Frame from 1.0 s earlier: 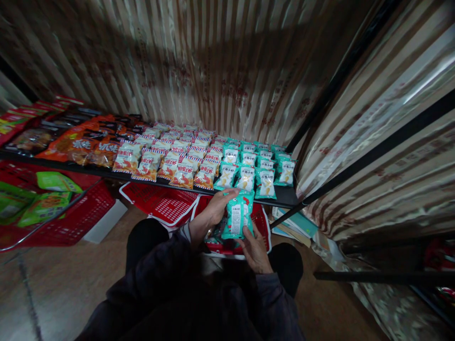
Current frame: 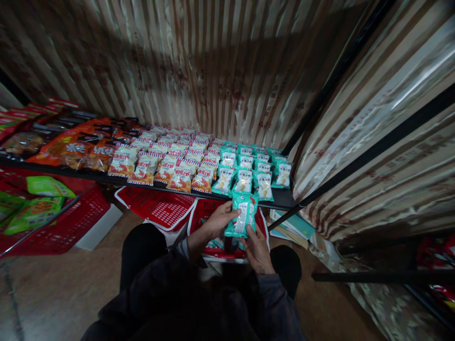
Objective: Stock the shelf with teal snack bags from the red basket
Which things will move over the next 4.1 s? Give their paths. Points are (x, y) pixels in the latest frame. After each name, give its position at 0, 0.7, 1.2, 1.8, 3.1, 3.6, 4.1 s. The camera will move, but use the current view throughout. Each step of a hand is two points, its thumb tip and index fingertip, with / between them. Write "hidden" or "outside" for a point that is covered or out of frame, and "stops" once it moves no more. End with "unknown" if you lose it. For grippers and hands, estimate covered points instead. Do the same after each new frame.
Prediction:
teal snack bag: (241, 215) (238, 216) (239, 217) (242, 217) (246, 215) (250, 220) (250, 220)
left hand: (246, 213)/(245, 206) (244, 213)/(242, 207) (242, 215)/(241, 208) (242, 214)/(242, 215) (244, 222)/(241, 215) (247, 229)/(244, 218) unknown
right hand: (247, 224)/(246, 218) (246, 222)/(245, 215) (246, 218)/(245, 212) (248, 218)/(248, 211) (258, 208)/(255, 206) (263, 205)/(264, 207) (263, 204)/(264, 207)

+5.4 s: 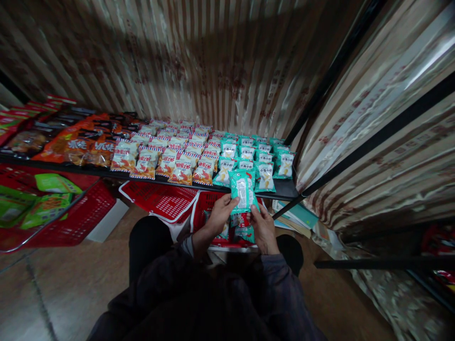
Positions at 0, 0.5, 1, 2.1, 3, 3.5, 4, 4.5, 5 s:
teal snack bag: (242, 191) (242, 193) (243, 195) (239, 199) stops
right hand: (251, 205)/(252, 203) (252, 206)/(254, 204) (247, 209)/(251, 203) (244, 214)/(247, 206) (244, 216)/(248, 207) (244, 217)/(247, 208) (244, 217)/(247, 208) (249, 213)/(250, 209) (250, 214)/(252, 207)

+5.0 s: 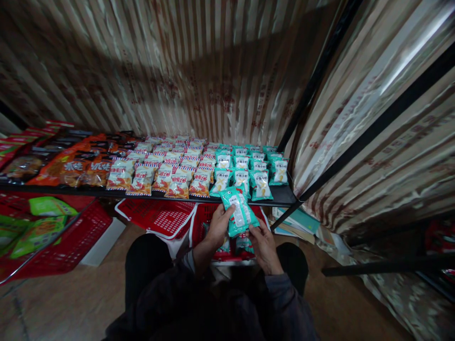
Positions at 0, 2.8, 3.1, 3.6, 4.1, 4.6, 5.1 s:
teal snack bag: (238, 210) (267, 212) (273, 208) (281, 193) (285, 182) (286, 177) (284, 177)
left hand: (237, 205)/(235, 204) (266, 220)/(258, 213) (271, 217)/(265, 209) (276, 205)/(270, 194) (277, 191)/(274, 183) (279, 187)/(275, 178) (282, 187)/(275, 178)
right hand: (249, 225)/(250, 218) (276, 216)/(270, 214) (282, 211)/(275, 211) (292, 196)/(284, 197) (290, 191)/(295, 184) (288, 185)/(294, 180) (287, 186)/(294, 181)

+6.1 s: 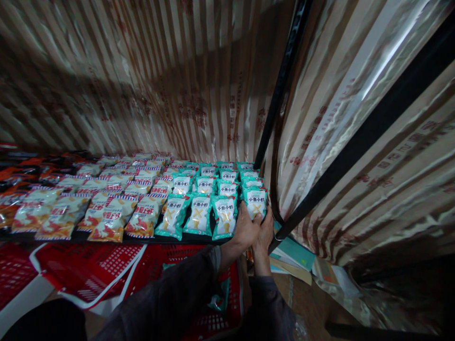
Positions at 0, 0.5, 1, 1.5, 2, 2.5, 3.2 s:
right hand: (260, 215)/(267, 206) (261, 212)/(268, 203) (263, 205)/(265, 197) (262, 206)/(264, 198) (263, 207)/(265, 200) (262, 209)/(267, 200) (265, 218)/(272, 206)

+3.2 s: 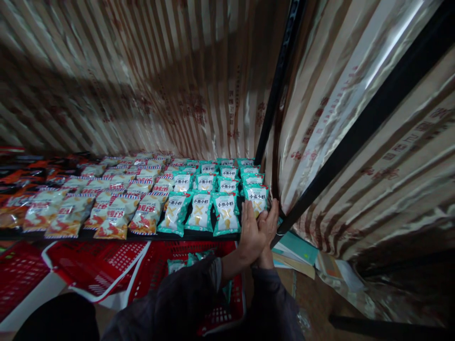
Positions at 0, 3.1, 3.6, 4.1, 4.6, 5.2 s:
teal snack bag: (257, 201) (249, 212) stops
teal snack bag: hidden (208, 274) (195, 284) (183, 279) (175, 277) (174, 273)
left hand: (263, 218)/(252, 201) (188, 296)/(180, 303) (184, 281)/(189, 283) (176, 275)/(182, 269) (161, 271)/(174, 261) (162, 273)/(170, 255)
right hand: (265, 213)/(273, 201) (217, 287)/(214, 284) (198, 275)/(202, 279) (183, 276)/(194, 260) (168, 292)/(187, 260) (173, 291)/(192, 260)

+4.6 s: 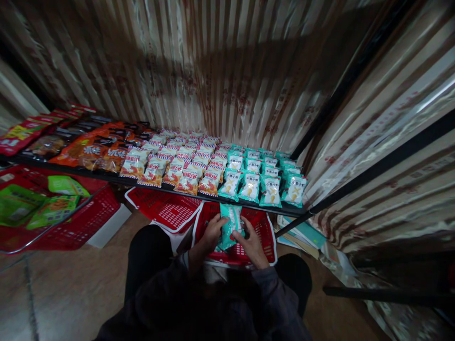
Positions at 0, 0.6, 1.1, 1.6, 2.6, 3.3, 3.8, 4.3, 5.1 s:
left hand: (230, 216)/(230, 215) (236, 216)/(229, 209) (236, 216)/(229, 211) (240, 223)/(233, 214) (240, 221)/(233, 212) (239, 218)/(236, 212) (236, 216)/(236, 213) (233, 209)/(232, 206) (234, 211)/(231, 209)
right hand: (234, 230)/(239, 217) (235, 231)/(243, 217) (241, 228)/(242, 220) (243, 220)/(241, 218) (241, 228)/(241, 223) (246, 227)/(246, 224) (246, 227)/(246, 223) (244, 229)/(245, 224) (245, 230)/(243, 221)

